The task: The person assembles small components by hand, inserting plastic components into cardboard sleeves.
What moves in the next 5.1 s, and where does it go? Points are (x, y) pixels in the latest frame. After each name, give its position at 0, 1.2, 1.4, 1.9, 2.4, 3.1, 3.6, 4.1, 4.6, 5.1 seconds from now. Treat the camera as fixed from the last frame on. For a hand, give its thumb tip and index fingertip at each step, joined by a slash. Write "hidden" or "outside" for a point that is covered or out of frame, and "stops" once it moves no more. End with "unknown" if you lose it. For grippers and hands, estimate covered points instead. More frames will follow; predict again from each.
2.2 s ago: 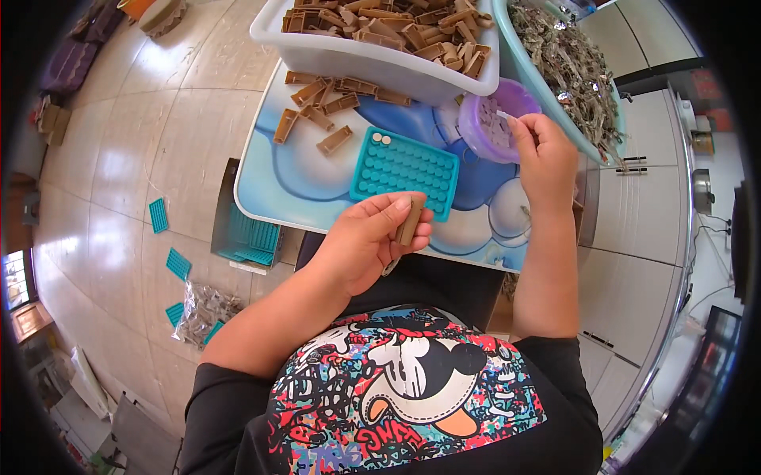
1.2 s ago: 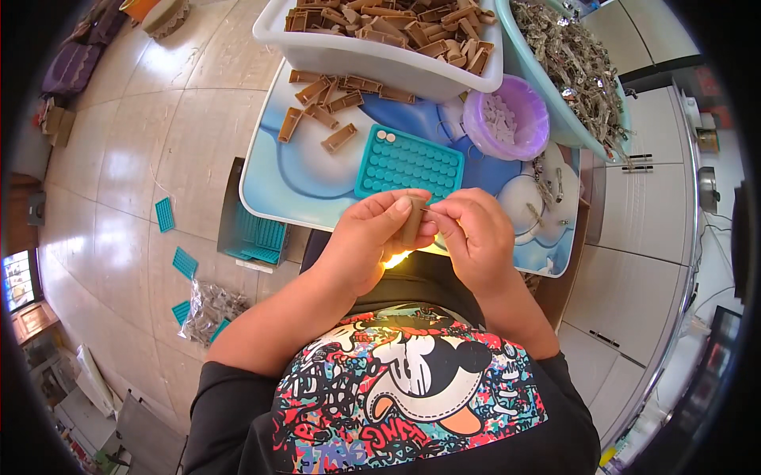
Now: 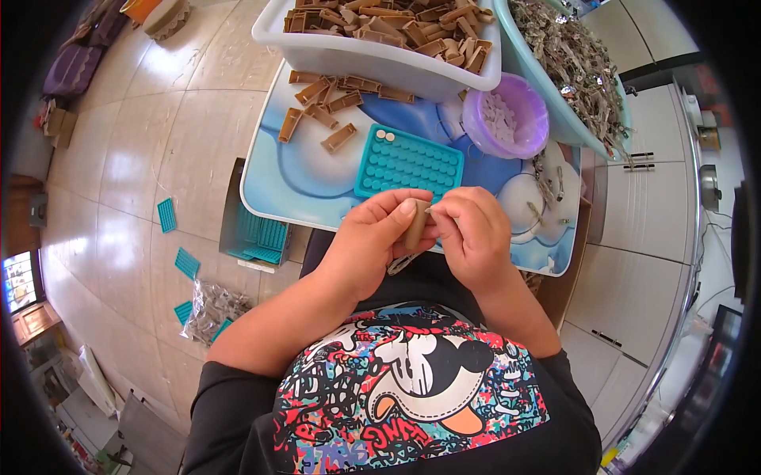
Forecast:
brown battery case with light wire: (415, 224) (529, 308) (535, 309) (526, 302) (592, 268) hidden hidden hidden hidden hidden
brown plastic case half: (346, 101) hidden hidden hidden hidden hidden (336, 110) (397, 164) (452, 221) (418, 233)
silver light wire bundle: (534, 213) (534, 213) (534, 213) (534, 213) (534, 213) (534, 213) (536, 211) (605, 212) (434, 277) (448, 227)
left hand: (409, 197)/(428, 196) (520, 283)/(522, 271) (516, 287)/(515, 273) (508, 285)/(507, 265) (453, 236)/(456, 237) (342, 99)/(334, 88) (332, 116)/(335, 100) (441, 219)/(452, 218) (434, 219)/(449, 215) (432, 237)/(434, 219)
right hand: (437, 215)/(444, 209) (543, 317)/(564, 312) (527, 337)/(563, 321) (525, 318)/(548, 311) (593, 280)/(596, 272) (567, 279)/(569, 276) (538, 219)/(543, 217) (593, 216)/(589, 206) (463, 270)/(473, 252) (459, 228)/(466, 226)

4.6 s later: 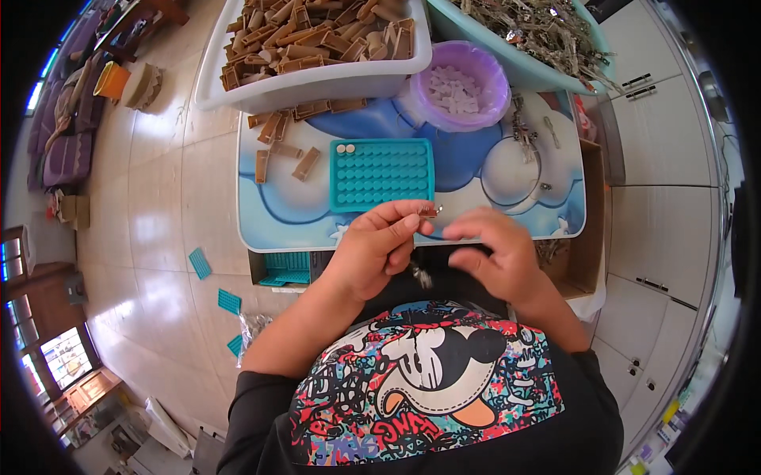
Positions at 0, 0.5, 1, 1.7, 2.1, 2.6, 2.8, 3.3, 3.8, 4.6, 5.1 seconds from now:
brown plastic case half: (426, 215) (394, 235) (376, 223) (387, 238) (388, 239) (386, 235) (386, 234) (384, 241) (385, 240) (369, 214) (367, 214)
silver light wire bundle: (421, 274) (419, 223) (395, 245) (379, 275) (370, 276) (364, 276) (366, 276) (363, 280) (364, 284) (371, 259) (392, 255)
left hand: (411, 216)/(427, 207) (414, 234)/(411, 216) (351, 195)/(378, 183) (360, 205)/(395, 199) (371, 217)/(397, 203) unknown
right hand: (448, 261)/(454, 241) (436, 219)/(441, 216) (410, 233)/(411, 226) (392, 222)/(394, 214) (394, 220)/(393, 210) (392, 233)/(397, 225) (393, 228)/(398, 221) (388, 217)/(395, 213) (397, 226)/(401, 219) (380, 256)/(393, 235) (398, 237)/(396, 223)

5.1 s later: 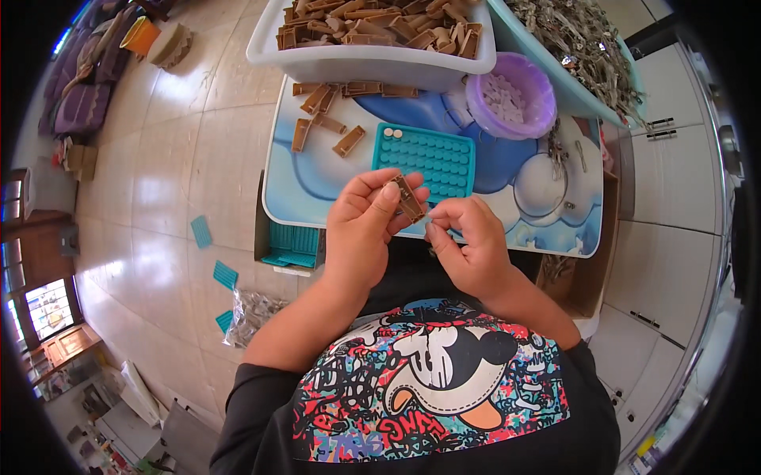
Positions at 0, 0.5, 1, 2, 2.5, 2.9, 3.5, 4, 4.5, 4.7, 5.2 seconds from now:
brown plastic case half: (408, 199) (418, 216) (417, 218) (409, 206) (407, 205) (398, 204) (374, 194) (378, 195) (377, 190) (378, 191) (369, 192)
silver light wire bundle: (430, 243) (417, 263) (408, 262) (407, 255) (411, 247) (402, 238) (374, 227) stops
silver button cell: (398, 133) (398, 133) (398, 133) (398, 133) (398, 133) (398, 133) (392, 158) (375, 183) hidden hidden hidden
silver button cell: (389, 132) (389, 132) (389, 132) (389, 132) (389, 132) (389, 132) (389, 132) (389, 132) (391, 138) (374, 171) hidden
left hand: (388, 184)/(395, 173) (406, 196)/(414, 185) (407, 199)/(417, 189) (396, 189)/(403, 181) (397, 191)/(401, 180) (385, 193)/(394, 180) (360, 178)/(375, 170) (366, 180)/(379, 171) (361, 175)/(376, 167) (362, 178)/(377, 170) (354, 179)/(369, 169)
right hand: (434, 228)/(437, 213) (433, 215)/(438, 207) (432, 211)/(437, 209) (415, 243)/(424, 215) (422, 233)/(421, 222) (408, 234)/(404, 222) (399, 158)/(405, 151) (390, 190)/(385, 182) (399, 142)/(400, 135) (387, 173)/(387, 164) (433, 205)/(438, 186)

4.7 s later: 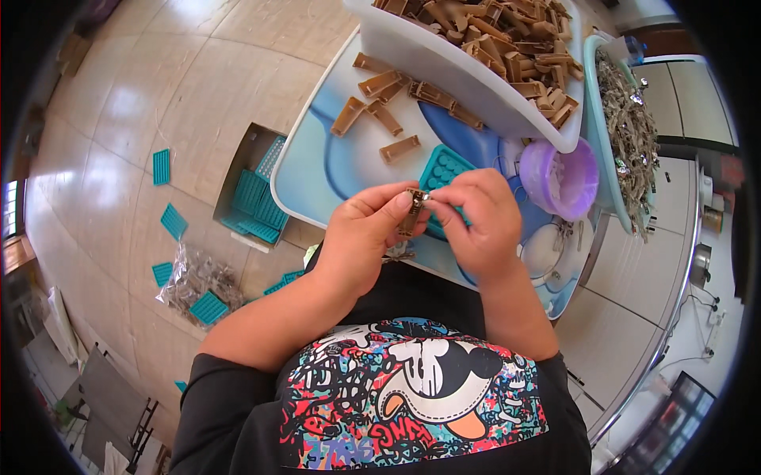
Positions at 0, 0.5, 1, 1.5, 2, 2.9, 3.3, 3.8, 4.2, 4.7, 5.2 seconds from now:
brown plastic case half: (411, 213) (403, 211) (379, 212) (407, 220) (410, 240) (432, 250) (424, 253) (402, 236) (392, 227) (412, 242) (431, 250)
brown plastic case cover: (400, 148) (400, 148) (400, 148) (400, 148) (400, 148) (400, 148) (400, 148) (400, 148) (397, 144) (436, 240) (462, 270)
silver light wire bundle: (400, 252) (398, 248) (383, 247) (394, 260) (405, 272) (423, 275) (412, 272) (397, 267) (392, 264) (416, 273) hidden
teal battery tray, nearly empty: (448, 176) (461, 197) (477, 178) (239, 191) (253, 211) stops
left hand: (404, 194)/(416, 187) (396, 192)/(408, 184) (369, 193)/(383, 183) (394, 217)/(405, 205) (406, 221)/(420, 215) (429, 233)/(442, 225) (424, 234)/(433, 225) (400, 222)/(413, 215) (386, 204)/(402, 198) (415, 208)/(428, 205) (432, 222)/(448, 220)
right hand: (435, 201)/(444, 195) (459, 245)/(474, 231) (505, 233)/(517, 236) (283, 248)/(285, 241) (477, 232)/(481, 222) (450, 247)/(464, 245) (440, 249)/(452, 243) (434, 212)/(439, 204) (416, 149)/(426, 138) (444, 253)/(457, 245) (440, 292)/(477, 245)

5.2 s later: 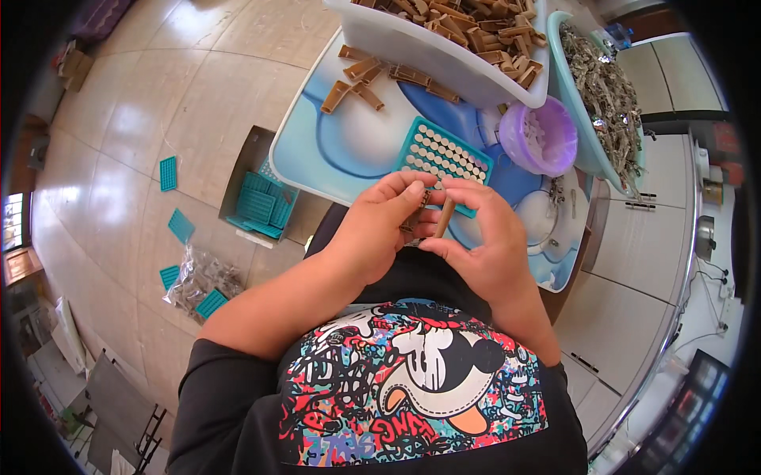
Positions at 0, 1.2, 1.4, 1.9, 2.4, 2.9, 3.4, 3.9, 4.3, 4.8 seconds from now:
brown plastic case half: (417, 209) (418, 214) (429, 204) (430, 221) (454, 201) (458, 195) (464, 192) (461, 200) (455, 206) (444, 209)
brown plastic case cover: (445, 217) (426, 215) (432, 201) (433, 216) (455, 200) (459, 194) (464, 190) (461, 199) (457, 204) (447, 207)
left hand: (415, 181)/(432, 181) (418, 190)/(443, 182) (433, 198)/(449, 186) (439, 203)/(447, 190) (433, 204)/(434, 189) (433, 210)/(427, 205) (427, 211)/(434, 204) (442, 220)/(434, 203) (442, 216)/(433, 199) (447, 202)/(458, 181)
right hand: (429, 245)/(457, 191) (420, 241)/(440, 173) (419, 239)/(438, 175) (448, 205)/(442, 196) (482, 182)/(461, 185) (491, 180)/(466, 180) (492, 178)/(465, 179) (492, 190)/(475, 177) (472, 209)/(467, 187) (545, 148)/(547, 141)

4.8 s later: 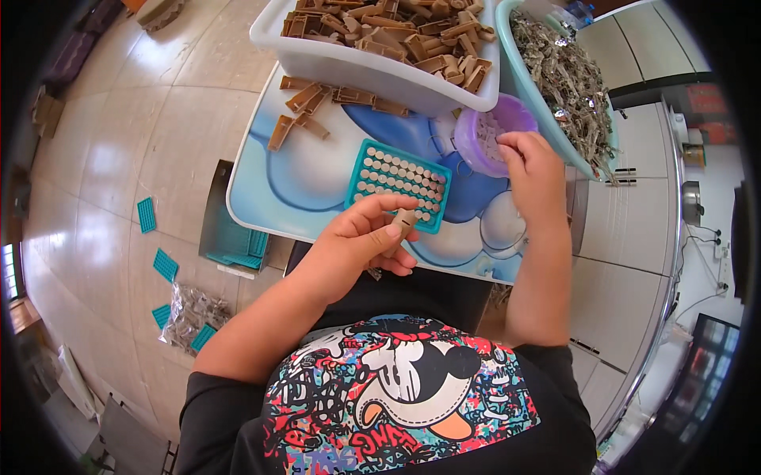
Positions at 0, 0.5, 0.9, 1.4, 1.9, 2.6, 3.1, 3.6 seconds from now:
brown plastic case half: (398, 233) (396, 236) (395, 236) (403, 247) (405, 246) (404, 253) (526, 265) hidden
brown plastic case cover: (400, 232) (397, 235) (395, 235) (403, 246) (405, 245) (404, 252) (526, 264) hidden
silver light wire bundle: (375, 273) (375, 275) (381, 276) (389, 280) (391, 282) (385, 283) (456, 285) hidden
left hand: (399, 227)/(411, 201) (395, 220)/(411, 208) (390, 216)/(408, 209) (393, 225)/(413, 217) (394, 224)/(415, 218) (398, 226)/(412, 227) (378, 162)/(386, 158) (337, 99)/(334, 93)
right hand: (502, 149)/(503, 140) (486, 127)/(483, 121) (495, 131)/(495, 127) (426, 241)/(432, 236) (422, 241)/(428, 236) (417, 246)/(427, 242) (551, 278)/(535, 244) (553, 292)/(551, 294)

